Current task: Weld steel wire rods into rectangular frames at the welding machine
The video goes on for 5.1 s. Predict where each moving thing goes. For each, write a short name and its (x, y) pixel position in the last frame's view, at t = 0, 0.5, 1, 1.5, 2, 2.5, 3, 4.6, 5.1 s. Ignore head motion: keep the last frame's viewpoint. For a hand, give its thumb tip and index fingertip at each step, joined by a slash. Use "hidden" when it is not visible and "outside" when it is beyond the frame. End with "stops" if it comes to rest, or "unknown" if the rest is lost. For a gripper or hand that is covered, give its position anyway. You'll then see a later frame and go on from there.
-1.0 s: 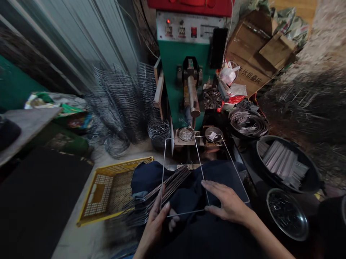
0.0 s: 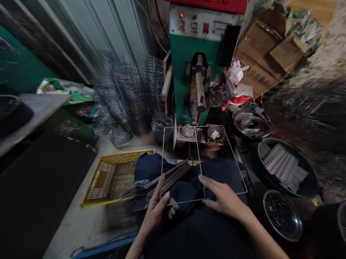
rectangular steel wire frame: (200, 163) (202, 164) (202, 162) (201, 161) (202, 158) (196, 121) (192, 108) (199, 155) (196, 146)
straight steel rod: (200, 162) (203, 162) (203, 161) (203, 161) (203, 158) (196, 121) (190, 108) (201, 159) hidden
left hand: (170, 192)/(162, 177) (173, 192)/(162, 179) (172, 191)/(164, 177) (171, 189)/(164, 176) (174, 189)/(163, 177) (175, 140)/(167, 132) (172, 123)/(166, 118) unknown
right hand: (208, 200)/(199, 177) (214, 201)/(203, 178) (214, 200)/(203, 177) (213, 198)/(203, 175) (212, 196)/(204, 174) (203, 144)/(204, 131) (201, 124)/(203, 117) (254, 173)/(250, 174) (272, 199)/(275, 202)

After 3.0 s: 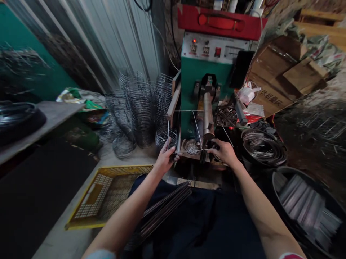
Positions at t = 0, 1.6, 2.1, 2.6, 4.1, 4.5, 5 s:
rectangular steel wire frame: (199, 131) (202, 190) (199, 176) (197, 165) (199, 155) stops
straight steel rod: (197, 130) (206, 196) hidden hidden hidden hidden hidden
right hand: (208, 150)/(211, 141) (276, 230)/(270, 230) outside outside (204, 155)/(205, 161) stops

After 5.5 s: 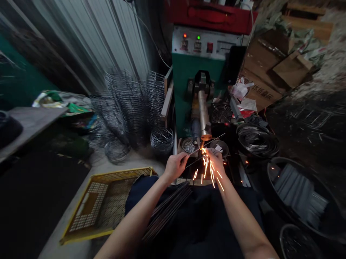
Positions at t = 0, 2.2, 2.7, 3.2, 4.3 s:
rectangular steel wire frame: (203, 148) (105, 174) (114, 185) (119, 187) hidden
yellow plastic crate: (105, 204) (105, 204) (105, 204) (92, 187) (112, 208)
left hand: (189, 157)/(189, 159) (81, 192)/(88, 190) (91, 196)/(96, 195) (113, 208)/(111, 209) (148, 229)/(146, 224)

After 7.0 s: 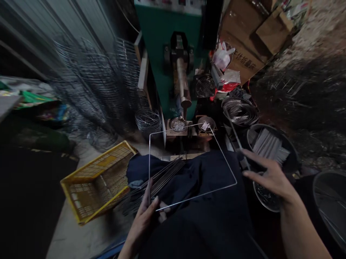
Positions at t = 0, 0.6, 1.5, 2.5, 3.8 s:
rectangular steel wire frame: (187, 162) (184, 163) (192, 163) (194, 160) (177, 100)
straight steel rod: (237, 138) (215, 156) (192, 162) (195, 158) (175, 100)
left hand: (160, 196)/(150, 183) (161, 196)/(150, 183) (164, 200)/(154, 183) (167, 198)/(157, 179) (158, 121)/(149, 115)
right hand: (243, 170)/(241, 151) (218, 180)/(215, 161) (202, 202)/(193, 179) (207, 195)/(196, 176) (189, 119)/(190, 111)

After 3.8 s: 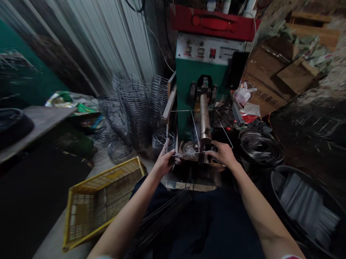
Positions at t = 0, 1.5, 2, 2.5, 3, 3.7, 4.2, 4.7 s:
rectangular steel wire frame: (198, 132) (216, 177) (211, 178) (203, 170) (198, 169) (197, 161) (197, 158) (198, 157)
small metal piece: hidden hidden hidden hidden (200, 168) (201, 158) (201, 154) (203, 154)
left hand: (176, 151)/(168, 141) (201, 185)/(200, 182) (196, 182)/(197, 181) (186, 180)/(186, 183) (182, 183)/(183, 186) (180, 176)/(181, 181) (179, 174)/(181, 178) (181, 171)/(182, 176)
right hand: (207, 152)/(209, 143) outside unknown

